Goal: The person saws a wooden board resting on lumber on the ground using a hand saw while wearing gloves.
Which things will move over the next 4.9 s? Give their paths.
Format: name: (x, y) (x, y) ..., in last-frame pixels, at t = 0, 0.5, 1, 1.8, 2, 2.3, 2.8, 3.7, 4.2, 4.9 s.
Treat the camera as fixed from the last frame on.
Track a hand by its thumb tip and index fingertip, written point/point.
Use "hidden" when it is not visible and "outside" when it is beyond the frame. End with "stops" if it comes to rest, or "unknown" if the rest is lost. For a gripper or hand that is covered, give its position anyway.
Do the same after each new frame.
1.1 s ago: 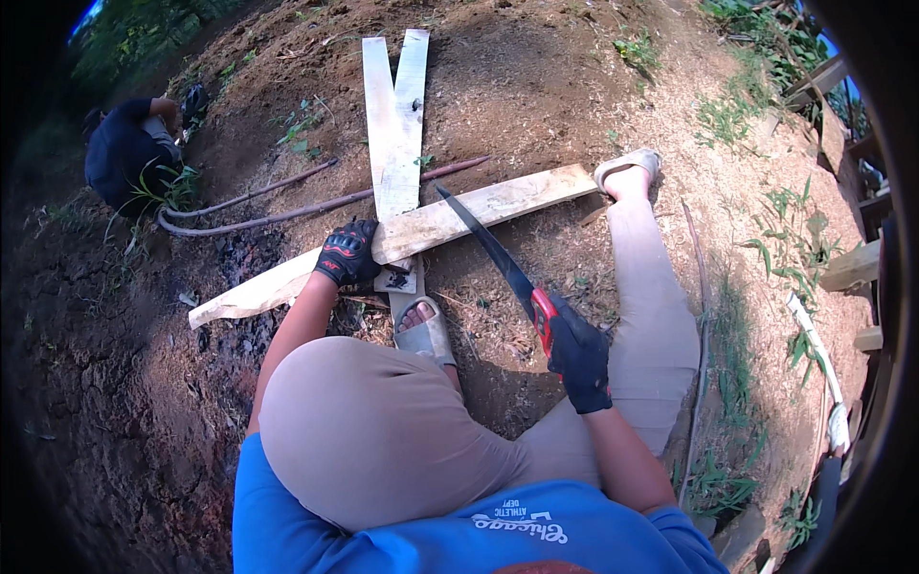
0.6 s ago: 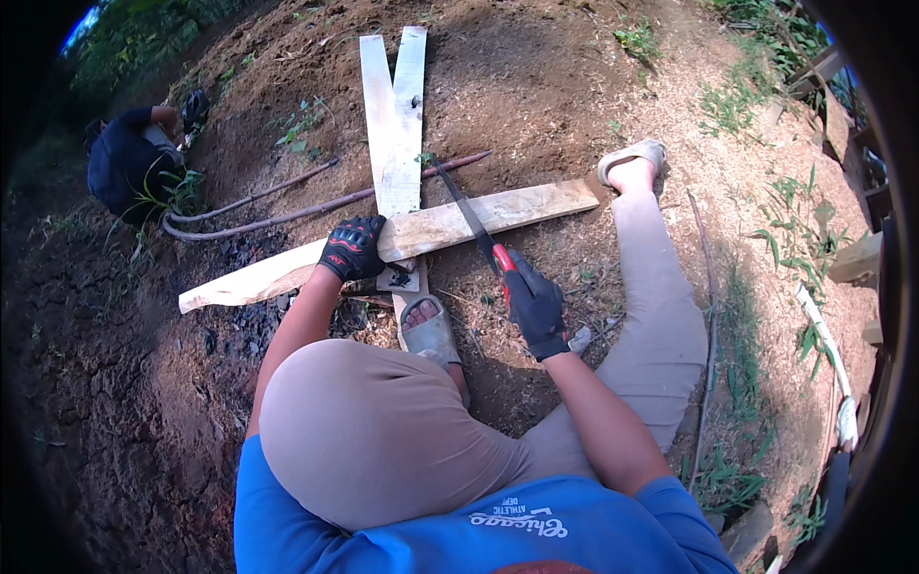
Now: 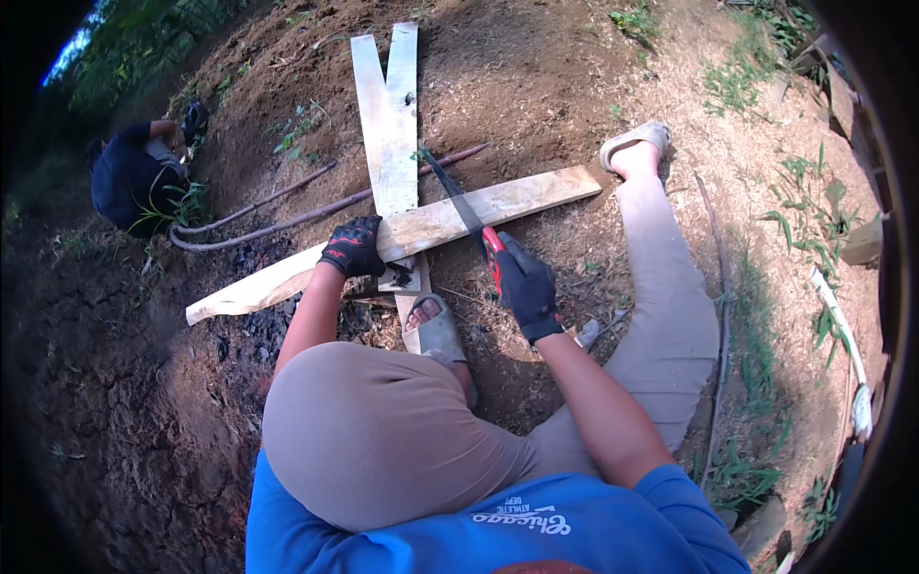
hand saw with red handle: (471, 221) (475, 222) (476, 230) (486, 250) (476, 228) (477, 230) (472, 225) (493, 256) (501, 260) (487, 244)
left hand: (384, 267)/(375, 217) (436, 240)/(424, 207) (436, 241)/(427, 209) (430, 234)/(422, 210) (436, 234)/(427, 210) (437, 238)/(425, 208) (436, 238)/(426, 214) (442, 233)/(428, 205) (435, 229)/(428, 214) (439, 241)/(428, 222)
right hand: (501, 254)/(503, 237) (505, 253)/(506, 237) (509, 270)/(511, 251) (529, 298)/(525, 277) (510, 259)/(511, 240) (509, 268)/(513, 250) (506, 257)/(508, 239) (534, 294)/(534, 273) (546, 303)/(546, 288) (527, 279)/(528, 259)

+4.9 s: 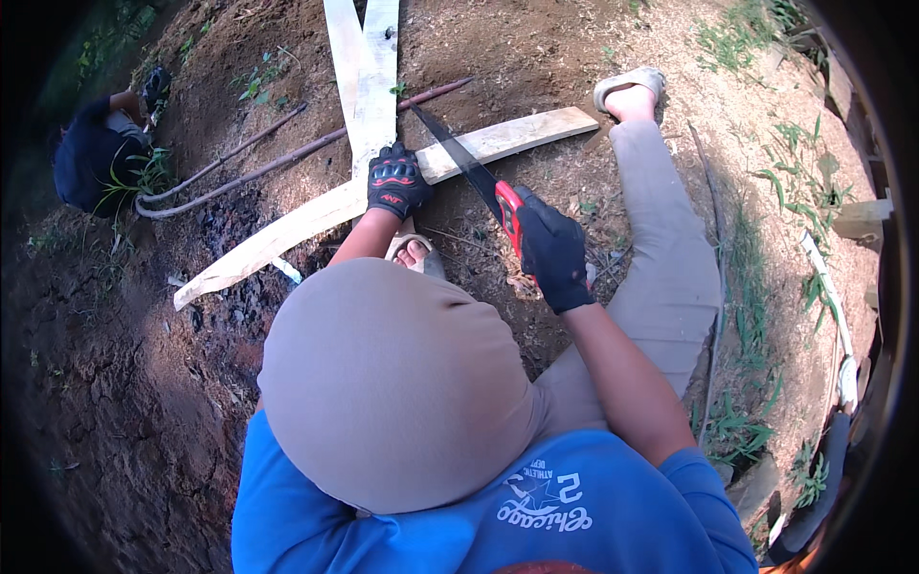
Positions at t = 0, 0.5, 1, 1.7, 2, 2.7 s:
hand saw with red handle: (478, 177) (512, 217) (509, 227) (509, 228) (477, 173) (474, 179)
right hand: (524, 214)/(523, 193) (558, 271)/(554, 253) (559, 298)/(558, 269) (558, 295)/(556, 271) (510, 218)/(516, 193) (510, 231)/(513, 210)

